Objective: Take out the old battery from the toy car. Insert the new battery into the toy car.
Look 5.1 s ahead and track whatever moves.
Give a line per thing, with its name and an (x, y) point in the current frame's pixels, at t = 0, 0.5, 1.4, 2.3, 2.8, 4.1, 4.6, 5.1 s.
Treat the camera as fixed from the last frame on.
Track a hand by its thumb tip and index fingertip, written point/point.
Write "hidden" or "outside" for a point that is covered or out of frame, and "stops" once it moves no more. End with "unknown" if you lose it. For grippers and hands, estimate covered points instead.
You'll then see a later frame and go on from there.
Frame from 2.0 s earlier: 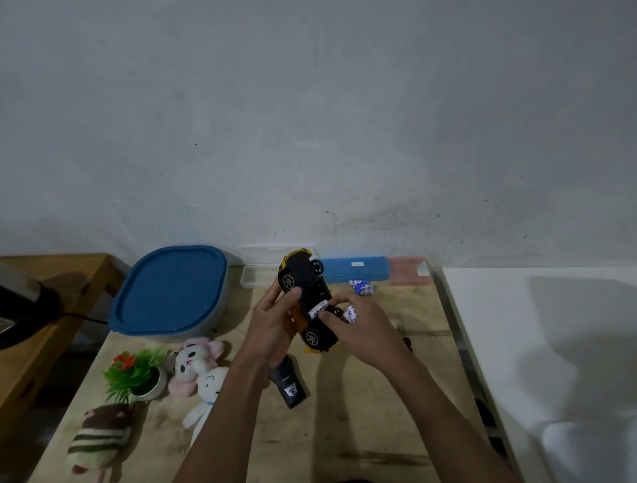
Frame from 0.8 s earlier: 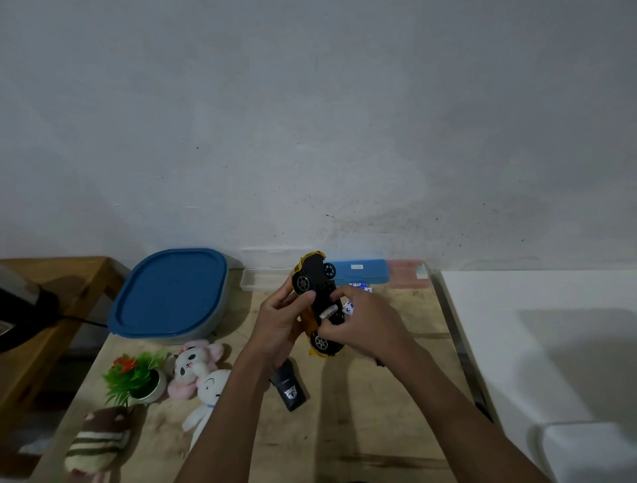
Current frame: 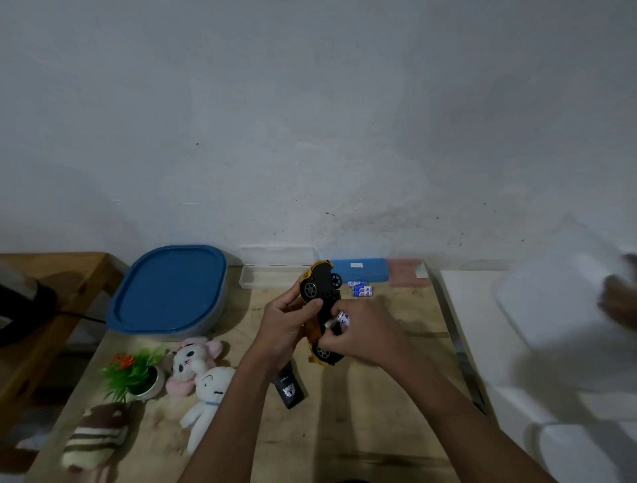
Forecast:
yellow and black toy car: (321, 311) (325, 318) (322, 321) (321, 335) (344, 352) (334, 359) stops
white and blue battery: (331, 323) (328, 324) (323, 326) (370, 342) hidden hidden hidden hidden
bunch of white and blue batteries: (343, 319) (340, 326) (342, 331) (369, 332) (402, 329) (406, 280) (404, 277) (417, 254)
pink plastic case: (408, 273) (408, 273) (408, 273) (408, 273) (408, 273) (405, 262) (402, 262) (408, 260)
left hand: (321, 304)/(321, 279) (323, 312)/(324, 288) (316, 303)/(324, 294) (314, 306)/(326, 313) (339, 320)/(346, 332) (397, 282)/(399, 288) stops
right hand: (325, 331)/(329, 325) (327, 336)/(334, 335) (318, 329)/(318, 318) (361, 296)/(363, 312) (378, 313)/(381, 329) (406, 280)/(409, 274) (403, 279)/(399, 267) (405, 251)/(407, 242)

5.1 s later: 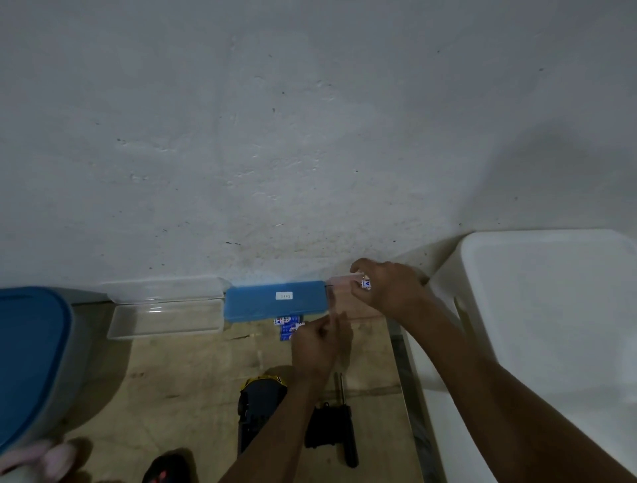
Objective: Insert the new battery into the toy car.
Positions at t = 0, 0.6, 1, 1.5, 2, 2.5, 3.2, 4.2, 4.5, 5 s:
yellow and black toy car: (259, 414) (259, 414) (259, 414) (259, 414) (259, 414) (259, 414) (273, 418) (255, 394) (253, 397) (242, 395)
bunch of white and blue batteries: (365, 284) (362, 286) (348, 302) (347, 289) stops
blue AA battery: (287, 338) (287, 338) (287, 338) (287, 338) (287, 338) (292, 336) (305, 345) (237, 439) (232, 433) (224, 417)
left hand: (336, 314)/(342, 323) (334, 319)/(339, 329) (338, 313)/(341, 329) (327, 319)/(334, 325) (334, 315)/(337, 324) (270, 337)/(268, 328) (255, 412)/(257, 412) (201, 421)/(232, 398) (203, 428)/(226, 403) (196, 416)/(213, 394)
right hand: (349, 281)/(353, 265) (343, 277)/(359, 275) (336, 300)/(337, 295) (366, 303)/(371, 289) (356, 308)/(366, 291) (310, 334)/(310, 324) (307, 349)/(301, 338) (238, 438)/(254, 422) (237, 433)/(251, 426) (228, 429)/(239, 407)

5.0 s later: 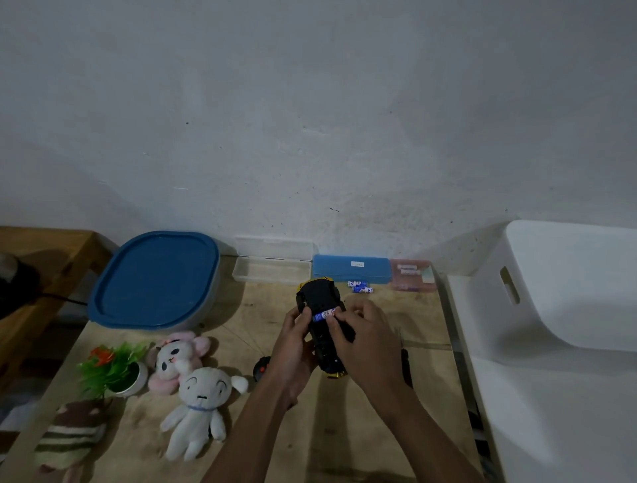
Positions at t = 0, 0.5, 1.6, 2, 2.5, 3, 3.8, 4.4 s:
yellow and black toy car: (324, 327) (312, 308) (313, 308) (314, 311) (318, 313) (323, 318) (312, 300) (311, 302)
blue AA battery: (326, 314) (308, 294) (311, 299) (316, 305) (320, 307) (324, 311) (310, 287) (307, 289)
blue AA battery: (362, 290) (361, 290) (330, 311) (322, 316) (324, 317) (328, 321) (313, 293) (311, 295)
left hand: (309, 309)/(317, 303) (291, 289)/(297, 286) (297, 298)/(304, 290) (304, 305)/(311, 296) (305, 308)/(312, 297) (308, 311)/(315, 298) (296, 284)/(303, 278) (296, 286)/(300, 280)
right hand: (332, 316)/(335, 311) (364, 297)/(367, 285) (331, 313)/(332, 301) (317, 320)/(315, 308) (311, 322)/(323, 296) (315, 323)/(325, 308) (364, 291)/(360, 281) (366, 299)/(359, 286)

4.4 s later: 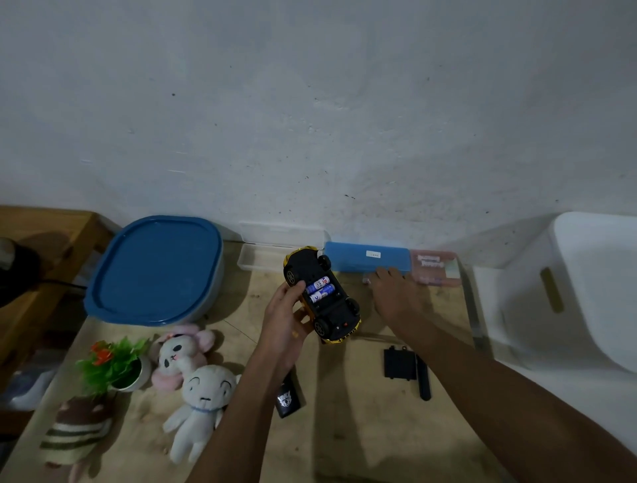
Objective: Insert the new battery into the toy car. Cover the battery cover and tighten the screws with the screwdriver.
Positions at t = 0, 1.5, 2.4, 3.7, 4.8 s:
yellow and black toy car: (321, 295) (323, 322) (328, 323) (317, 327) (334, 348)
blue AA battery: (317, 285) (324, 312) (325, 311) (313, 314) hidden
blue AA battery: (321, 293) (330, 322) (329, 321) (318, 324) hidden
blue AA battery: (368, 281) (336, 335) (335, 331) (323, 333) hidden
black battery cover: (400, 364) (400, 364) (400, 364) (394, 354) (336, 343)
left hand: (305, 284)/(310, 277) (308, 315)/(317, 299) (308, 311)/(318, 296) (299, 315)/(308, 306) (312, 320)/(330, 316)
right hand: (382, 294)/(374, 278) (351, 321)/(354, 317) (386, 331)/(374, 322) (403, 343)/(400, 342) (351, 324)/(344, 324)

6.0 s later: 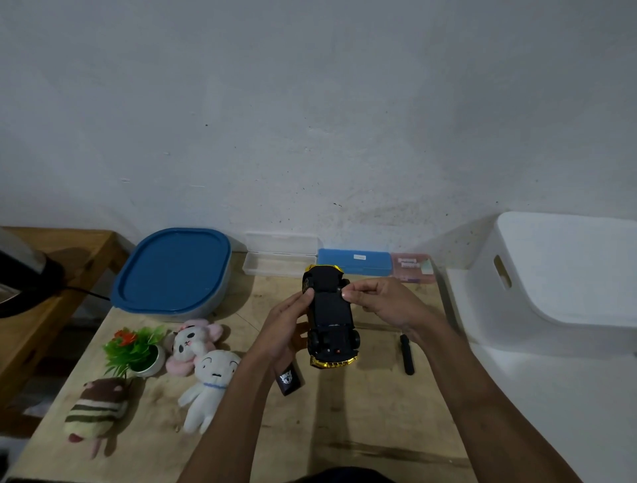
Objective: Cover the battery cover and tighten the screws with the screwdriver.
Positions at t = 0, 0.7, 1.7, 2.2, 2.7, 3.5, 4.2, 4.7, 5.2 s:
black-handled screwdriver: (405, 348) (405, 348) (404, 340) (390, 295) (368, 298) stops
left hand: (315, 292)/(328, 292) (308, 293)/(326, 295) (328, 303)/(327, 290) (319, 299)/(314, 286) (326, 301)/(316, 282) (331, 315)/(315, 287) stops
right hand: (342, 292)/(340, 292) (339, 302)/(338, 298) (393, 340)/(409, 339) (392, 301)/(382, 305) (357, 294)/(359, 299) (355, 297)/(358, 301) (356, 298)/(359, 303) (357, 297)/(361, 305) (358, 295)/(365, 304)

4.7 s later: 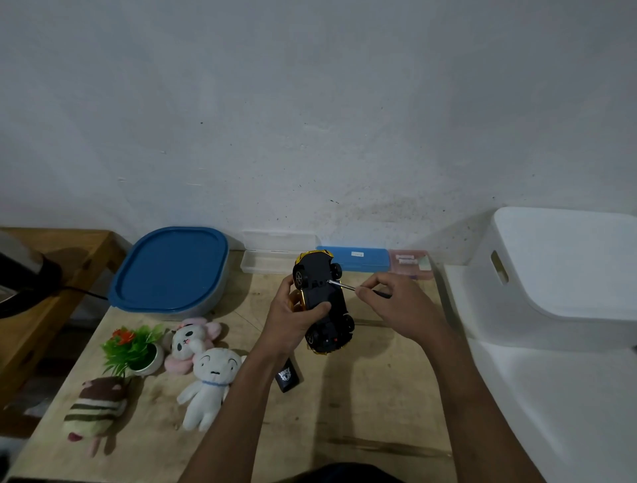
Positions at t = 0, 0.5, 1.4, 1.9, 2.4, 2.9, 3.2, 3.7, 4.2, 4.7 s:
left hand: (329, 308)/(312, 274) (330, 309)/(315, 273) (324, 305)/(309, 268) (324, 307)/(309, 270) (324, 303)/(309, 267) (329, 306)/(311, 262) (328, 305)/(310, 257) (328, 305)/(307, 254) (327, 306)/(300, 254) (323, 301)/(298, 251)
right hand: (355, 286)/(359, 295) (356, 284)/(363, 293) (353, 279)/(367, 292) (353, 283)/(367, 291) (358, 293)/(370, 283) (358, 278)/(380, 293) (357, 282)/(371, 288) (353, 277)/(368, 287) (358, 293)/(371, 286) (355, 273)/(378, 295)

